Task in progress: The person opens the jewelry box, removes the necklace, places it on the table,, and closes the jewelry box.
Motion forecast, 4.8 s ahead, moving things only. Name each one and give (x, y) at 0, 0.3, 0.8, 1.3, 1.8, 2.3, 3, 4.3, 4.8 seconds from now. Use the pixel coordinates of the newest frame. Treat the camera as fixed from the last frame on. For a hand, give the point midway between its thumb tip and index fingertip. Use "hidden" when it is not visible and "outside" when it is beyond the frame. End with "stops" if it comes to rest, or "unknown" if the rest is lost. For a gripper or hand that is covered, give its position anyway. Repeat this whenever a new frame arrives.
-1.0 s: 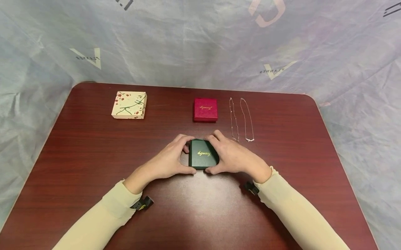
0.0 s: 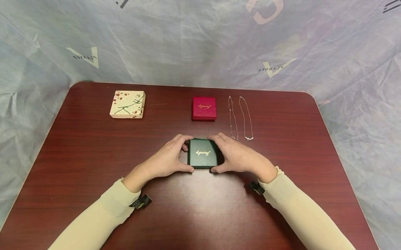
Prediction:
green jewelry box: (202, 153) (202, 153) (202, 154) (202, 154) (202, 154) (202, 154) (199, 151) (170, 111) (170, 107)
left hand: (194, 154) (194, 155) (194, 155) (194, 155) (193, 155) (194, 155) (191, 152) (160, 110) (163, 105)
right hand: (210, 155) (210, 155) (210, 156) (210, 155) (210, 155) (210, 156) (212, 153) (217, 158) (216, 159)

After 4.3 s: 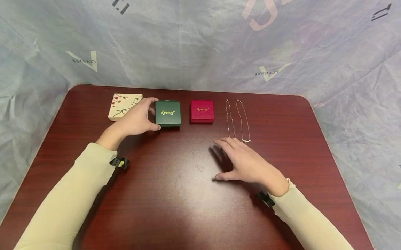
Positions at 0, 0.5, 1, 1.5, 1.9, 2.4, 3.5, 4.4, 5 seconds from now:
left hand: (159, 113) (161, 108) (161, 110) (160, 109) (160, 108) (150, 103) (124, 106) stops

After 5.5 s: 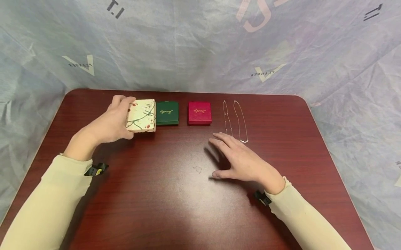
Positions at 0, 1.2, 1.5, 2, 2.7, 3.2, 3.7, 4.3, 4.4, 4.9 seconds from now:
cream floral box lid: (140, 115) (188, 143) (193, 146) (197, 148) (200, 147) stops
left hand: (133, 116) (181, 144) (187, 147) stops
right hand: (212, 157) (205, 147) (203, 147) (204, 149) (209, 149) stops

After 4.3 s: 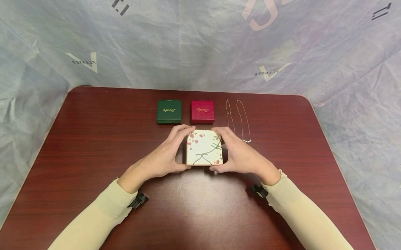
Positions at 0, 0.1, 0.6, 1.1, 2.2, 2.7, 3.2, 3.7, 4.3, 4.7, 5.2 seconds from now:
cream floral box lid: (204, 147) (204, 147) (204, 147) (204, 146) (203, 145) (202, 145) (202, 144) (202, 144) (203, 144) (207, 140) (221, 141)
black pad with silver necklace: hidden hidden hidden hidden hidden hidden hidden hidden hidden (186, 145) (194, 144)
left hand: (193, 148) (193, 148) (192, 147) (192, 146) (190, 145) (191, 146) (190, 144) (189, 144) (190, 143) (187, 144) (185, 144)
right hand: (212, 149) (212, 149) (211, 148) (211, 148) (211, 147) (210, 148) (210, 147) (210, 147) (210, 146) (214, 144) (228, 142)

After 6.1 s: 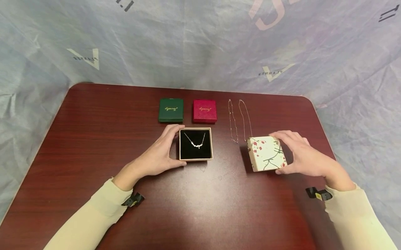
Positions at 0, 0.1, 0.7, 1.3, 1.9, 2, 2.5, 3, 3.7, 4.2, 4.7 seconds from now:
cream floral box lid: (268, 153) (271, 155) (280, 161) stops
tan base of the floral jewelry box: (195, 144) (196, 144) (196, 145) (198, 149) (198, 156) stops
black pad with silver necklace: (195, 144) (196, 144) (196, 144) (198, 148) (198, 156) stops
left hand: (185, 145) (185, 145) (185, 145) (187, 149) (189, 157) stops
right hand: (274, 155) (277, 156) (287, 163) (286, 164) (284, 160) (283, 159) (265, 153) (242, 150) (223, 148) (211, 149) (213, 150)

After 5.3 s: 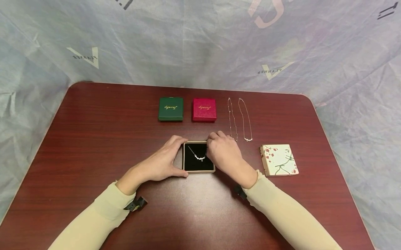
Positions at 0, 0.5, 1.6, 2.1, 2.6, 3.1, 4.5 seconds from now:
black pad with silver necklace: (199, 157) (199, 157) (199, 157) (199, 156) (199, 155) (200, 150) (201, 148)
right hand: (212, 148) (212, 148) (213, 150) (209, 147) (210, 145) (212, 140) (213, 137)

